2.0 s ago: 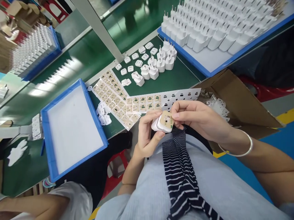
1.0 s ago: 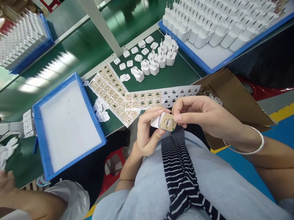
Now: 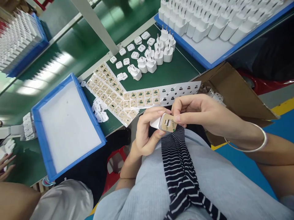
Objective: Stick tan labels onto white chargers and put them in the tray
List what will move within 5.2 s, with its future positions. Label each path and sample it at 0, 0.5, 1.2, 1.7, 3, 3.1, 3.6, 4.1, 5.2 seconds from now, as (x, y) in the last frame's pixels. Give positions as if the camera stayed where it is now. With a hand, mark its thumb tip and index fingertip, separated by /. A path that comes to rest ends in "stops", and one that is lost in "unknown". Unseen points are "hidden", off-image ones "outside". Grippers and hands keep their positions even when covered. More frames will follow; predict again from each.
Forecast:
white charger: (159, 122) (162, 121) (154, 120) (160, 98) (167, 63) stops
tan label: (168, 123) (168, 123) (154, 120) (166, 95) hidden hidden hidden hidden hidden
left hand: (166, 135)/(165, 115) (167, 133)/(162, 112) (166, 122)/(162, 118) (165, 89)/(160, 86) (153, 112)/(152, 108) (154, 112)/(153, 108) (156, 112)/(155, 107) (157, 110)/(155, 107) (159, 110)/(157, 107)
right hand: (168, 122)/(180, 122) (165, 123)/(186, 123) (166, 110)/(171, 121) (193, 70)/(191, 81) (158, 95)/(158, 96) (158, 95)/(159, 96) (161, 96)/(162, 98) (159, 94)/(160, 96) (160, 96)/(159, 96)

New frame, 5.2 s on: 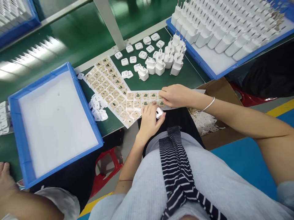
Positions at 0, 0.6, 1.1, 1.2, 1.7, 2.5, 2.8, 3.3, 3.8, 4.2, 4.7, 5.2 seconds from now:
white charger: (159, 113) (160, 113) (160, 113) (162, 113) (163, 114) (163, 113) (163, 113) (163, 114) (163, 114) (166, 114) (170, 115) (169, 116)
left hand: (164, 113)/(161, 110) (165, 114)/(162, 110) (166, 114)/(163, 110) (168, 115)/(164, 109) (168, 114)/(165, 109) (169, 114)/(165, 108) (168, 114)/(165, 109) (169, 114)/(165, 108) (169, 114)/(165, 108) (171, 115)/(167, 109) (173, 115)/(167, 110) (172, 116)/(166, 113)

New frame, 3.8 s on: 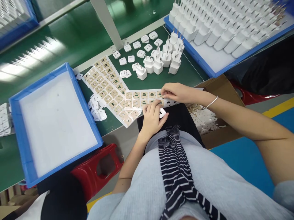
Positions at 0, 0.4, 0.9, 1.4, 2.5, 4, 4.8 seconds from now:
white charger: (162, 113) (165, 114) (168, 115) (168, 115) (167, 116) (164, 118) (147, 95)
tan label: hidden (158, 94) (158, 94) (158, 94) (159, 94) (157, 83) (177, 78)
left hand: (168, 113)/(164, 108) (170, 115)/(166, 108) (172, 114)/(166, 110) (171, 115)/(165, 112) (171, 116)/(165, 112) (169, 121)/(164, 113) (141, 96)/(148, 90)
right hand: (164, 97)/(163, 97) (163, 96)/(164, 99) (163, 95)/(165, 98) (164, 94)/(165, 97) (162, 91)/(163, 92) (157, 84)/(163, 88) (185, 76)/(184, 82)

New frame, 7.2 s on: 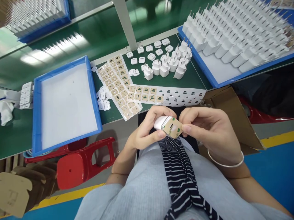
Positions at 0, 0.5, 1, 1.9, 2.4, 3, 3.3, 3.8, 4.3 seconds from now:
white charger: (163, 124) (163, 125) (162, 126) (162, 127) (159, 116) (196, 78) (192, 63) (191, 60) (191, 60)
tan label: (173, 128) (172, 128) (171, 129) (163, 127) (160, 116) (203, 73) hidden hidden hidden
left hand: (168, 136)/(170, 118) (170, 138)/(171, 121) (168, 139)/(170, 121) (164, 118)/(169, 125) (166, 120)/(164, 113) (156, 105)/(156, 95) (155, 109)/(154, 103) (155, 108)/(155, 106) (157, 107)/(160, 101)
right hand: (179, 126)/(186, 134) (177, 127)/(186, 134) (175, 127)/(183, 134) (167, 126)/(180, 132) (169, 104)/(171, 119) (187, 82)/(196, 70) (196, 61)/(191, 60) (196, 66)/(197, 52) (183, 99)/(180, 98)

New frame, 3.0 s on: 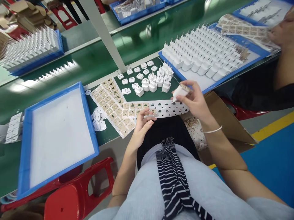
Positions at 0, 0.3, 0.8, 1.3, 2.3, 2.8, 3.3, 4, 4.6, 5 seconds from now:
white charger: (181, 92) (176, 79) stops
white charger: hidden hidden hidden hidden hidden hidden hidden (226, 72) (193, 90) (161, 113)
tan label: hidden hidden hidden hidden hidden (154, 113) (180, 92) (194, 80) (215, 64) (182, 98)
left hand: (151, 120)/(150, 110) (151, 123)/(150, 117) (151, 122)/(151, 119) (153, 120)/(154, 114) (152, 119)/(152, 114) (152, 119)/(150, 111) (151, 118)/(148, 109) (149, 116)/(147, 109) (163, 119)/(153, 102) (160, 113)/(166, 105)
right hand: (174, 97)/(179, 86) (179, 77)/(175, 76) (180, 81)/(178, 71) (175, 110)/(172, 109) (158, 116)/(156, 118) (157, 112)/(156, 113) (185, 95)/(186, 93) (220, 73)/(230, 59) (197, 90)/(210, 75) (187, 103)/(193, 98)

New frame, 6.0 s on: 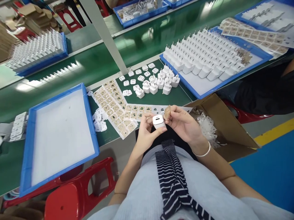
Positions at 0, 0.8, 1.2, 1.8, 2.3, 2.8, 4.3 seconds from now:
white charger: (158, 122) (155, 126) (155, 127) (155, 127) (154, 128) (147, 126) (158, 91)
tan label: (167, 113) (160, 128) (159, 128) (159, 129) (159, 129) (147, 125) hidden
left hand: (166, 128)/(155, 118) (156, 135)/(157, 122) (156, 136)/(157, 123) (157, 136)/(158, 123) (157, 137)/(158, 125) (155, 124)/(150, 123) (164, 96)/(158, 82)
right hand: (169, 112)/(173, 117) (163, 127)/(169, 130) (163, 127)/(169, 131) (162, 127)/(169, 131) (160, 129)/(168, 130) (167, 116)/(172, 128) (205, 68)/(208, 66)

